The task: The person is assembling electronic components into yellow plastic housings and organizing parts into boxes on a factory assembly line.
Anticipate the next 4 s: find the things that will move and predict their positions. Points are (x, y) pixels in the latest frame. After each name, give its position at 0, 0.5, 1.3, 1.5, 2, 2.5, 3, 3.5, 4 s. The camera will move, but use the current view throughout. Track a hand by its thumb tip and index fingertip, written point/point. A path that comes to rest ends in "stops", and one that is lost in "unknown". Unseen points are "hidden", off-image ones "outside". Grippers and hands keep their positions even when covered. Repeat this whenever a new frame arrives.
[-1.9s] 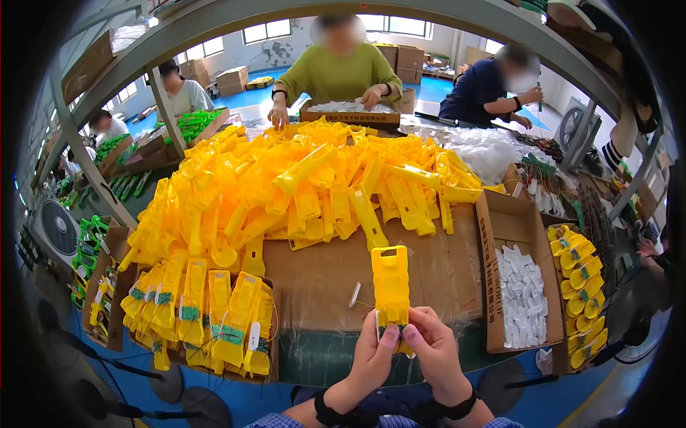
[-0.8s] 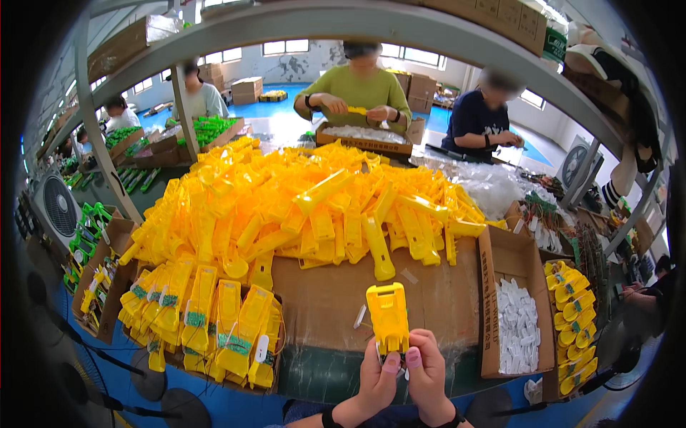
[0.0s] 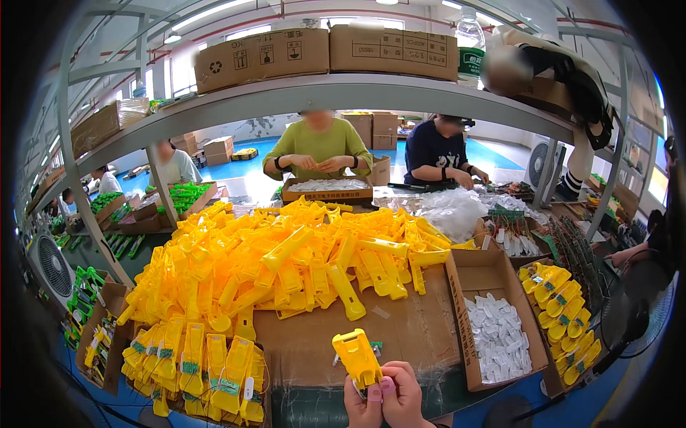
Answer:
yellow plastic housing with wired circuit board: (358, 360) (347, 357) (349, 359) (351, 355) (360, 347) (354, 353) (402, 363) (420, 382) (426, 389)
left hand: (376, 387)/(367, 371) (358, 383)/(352, 371) (362, 386)/(349, 373) (364, 382)/(358, 362) (367, 383)/(367, 361) (366, 386)/(361, 370) (365, 395)/(360, 370) (392, 426)/(374, 388) unknown
right hand: (386, 381)/(382, 373) (378, 386)/(381, 376) (377, 388)/(376, 381) (417, 373)/(415, 365) (385, 381)/(379, 368) (375, 383)/(372, 372) (388, 393)/(386, 360) (393, 418)/(391, 374) (389, 425)/(401, 383)

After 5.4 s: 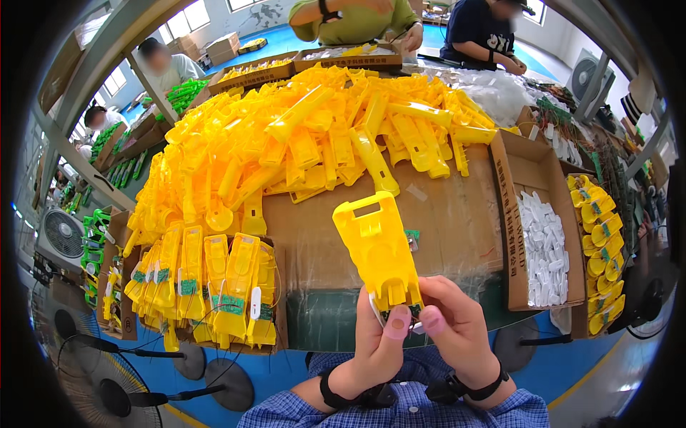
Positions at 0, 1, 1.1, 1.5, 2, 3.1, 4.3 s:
yellow plastic housing with wired circuit board: (381, 254) (388, 248) (398, 246) (425, 244) (443, 250) (450, 259) (477, 302)
left hand: (397, 315)/(393, 277) (409, 316)/(400, 275) (413, 315)/(405, 272) (409, 317)/(413, 280) (416, 320)/(413, 283) (381, 321)/(379, 305) (431, 351)/(415, 307)
right hand: (421, 314)/(411, 280) (429, 300)/(417, 276) (433, 298)/(422, 272) (424, 306)/(424, 274) (423, 312)/(430, 278) (446, 281)/(440, 251) (420, 353)/(426, 301)

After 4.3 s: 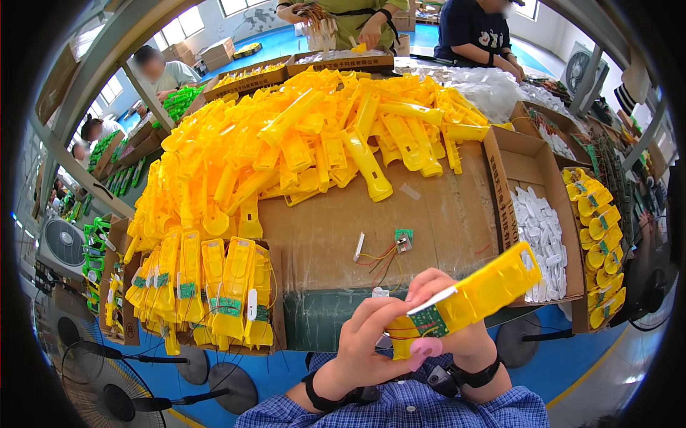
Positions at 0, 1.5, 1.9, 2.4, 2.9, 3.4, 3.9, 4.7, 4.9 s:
yellow plastic housing with wired circuit board: (469, 300) (448, 345) (366, 251) (315, 260) (282, 272) (307, 286) (311, 321) (381, 324) (410, 322)
left hand: (425, 349)/(408, 305) (401, 340)/(399, 306) (363, 298)/(375, 271) (310, 293)/(320, 251) (305, 303)/(290, 262) (320, 321)/(327, 270) (336, 367)/(345, 306) (371, 353)/(362, 309) (383, 358)/(382, 314)
right hand: (413, 351)/(417, 299) (403, 359)/(418, 308) (418, 313)/(419, 264) (382, 339)/(376, 292) (411, 352)/(384, 321) (403, 331)/(413, 297) (358, 334)/(357, 298) (414, 299)/(412, 290) (433, 295)/(426, 282)

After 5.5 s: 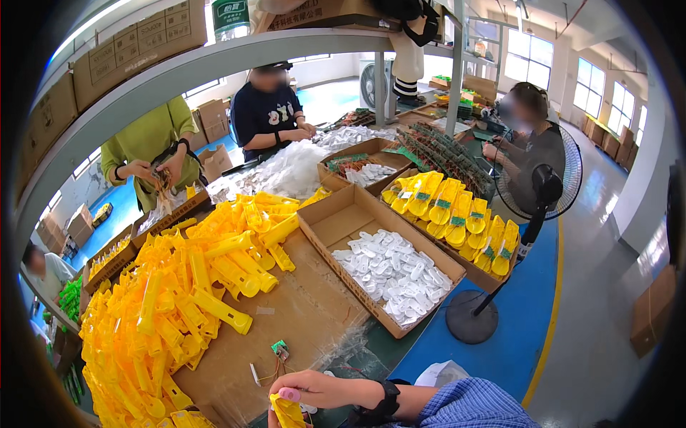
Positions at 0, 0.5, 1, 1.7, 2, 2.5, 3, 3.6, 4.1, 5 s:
yellow plastic housing with wired circuit board: (287, 413) (299, 405) (435, 225) (412, 188) stops
yellow plastic housing: (222, 310) (222, 310) (222, 310) (222, 310) (222, 310) (222, 310) (222, 310) (228, 357) (254, 406) (269, 412)
left hand: outside/(275, 408) outside/(297, 404) outside/(290, 404) outside/(276, 416) outside/(280, 418) outside outside/(303, 427) (286, 409)/(255, 392) (279, 414)/(267, 398) (278, 421)/(274, 405)
right hand: (283, 392)/(277, 398) (298, 400)/(284, 388) (449, 191)/(445, 191) (401, 185)/(404, 177) (399, 188)/(404, 178) (336, 221)/(336, 214) (257, 336)/(251, 314) (263, 373)/(259, 354) (374, 296)/(368, 286) (334, 381)/(327, 371)

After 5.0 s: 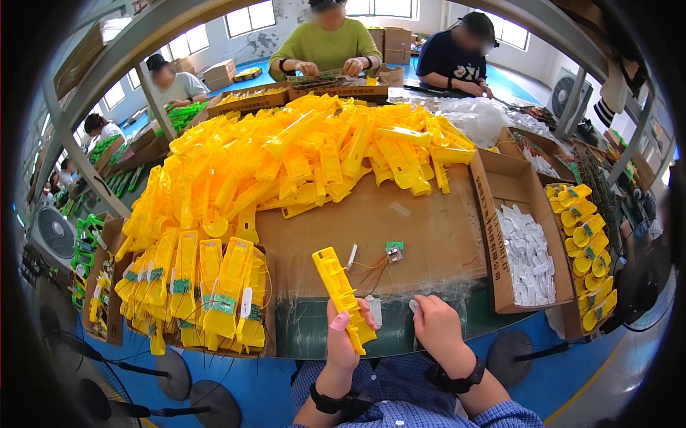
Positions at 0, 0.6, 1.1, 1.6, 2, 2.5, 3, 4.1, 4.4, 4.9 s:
yellow plastic housing: (342, 299) (354, 314) (350, 317) (345, 314) (322, 318) (292, 314) (312, 313) (301, 336) (317, 329) (312, 326)
white oval plastic switch piece: (414, 306) (369, 333) (370, 333) (364, 334) (326, 336) (316, 337) (338, 348) (332, 357) stops
green circuit board with wired battery: (394, 255) (394, 255) (394, 255) (394, 255) (393, 255) (390, 255) (378, 329) (362, 345) (375, 353) (373, 351)
left hand: (342, 314)/(349, 296) (354, 331)/(360, 307) (351, 334)/(351, 306) (363, 338)/(347, 311) (328, 344)/(335, 300) (346, 326)/(302, 295) (370, 340)/(326, 295) (350, 352)/(312, 318) (366, 360)/(335, 316) (365, 361)/(339, 318)
right hand: (413, 312)/(415, 299) (383, 337)/(386, 327) (374, 344)/(376, 320) (372, 348)/(366, 328) (403, 260)/(397, 242) (388, 258)/(386, 246) (383, 337)/(388, 323) (373, 342)/(370, 331) (387, 347)/(377, 340) (383, 348)/(375, 341)

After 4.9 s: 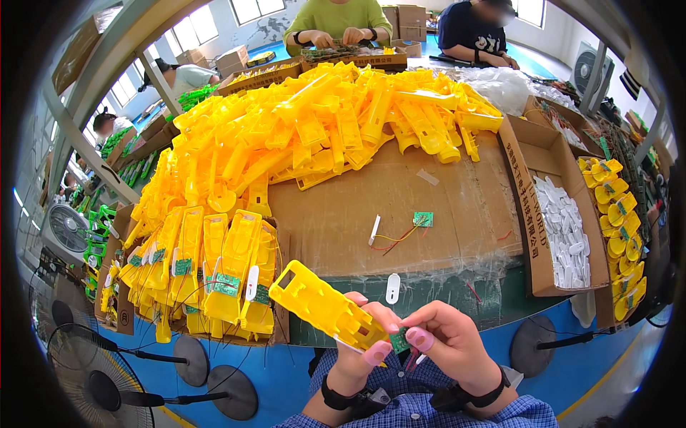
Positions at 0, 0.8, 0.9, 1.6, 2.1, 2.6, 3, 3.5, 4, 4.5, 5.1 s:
yellow plastic housing: (328, 310) (344, 282) (345, 285) (374, 284) (378, 278) (394, 278) (403, 271) (408, 271) (433, 291) (437, 302) (448, 311)
white oval plastic switch piece: (348, 345) (338, 321) (342, 325) (366, 331) (374, 324) (383, 322) (387, 318) (389, 317) (397, 310) (404, 316) (412, 324)
green circuit board with wired battery: (400, 340) (443, 371) (398, 359) (384, 340) (390, 330) (398, 328) (403, 323) (404, 326) (406, 328) (409, 337) (413, 344)
left hand: (391, 352)/(361, 299) (313, 317)/(356, 286) (319, 325)/(363, 291) (351, 334)/(389, 296) (384, 340)/(387, 288) (394, 332)/(380, 288) (397, 329)/(391, 292) (399, 328)/(391, 294) (394, 336)/(386, 303) (397, 345)/(385, 333) (401, 348)/(394, 337)
right hand: (412, 336)/(403, 328) (449, 382)/(468, 365) (412, 369)/(421, 348) (399, 347)/(400, 331) (406, 327)/(405, 318) (404, 323)/(412, 288) (402, 319)/(409, 286) (403, 317)/(410, 285) (418, 349)/(401, 290) (418, 359)/(401, 309) (419, 371)/(414, 313)

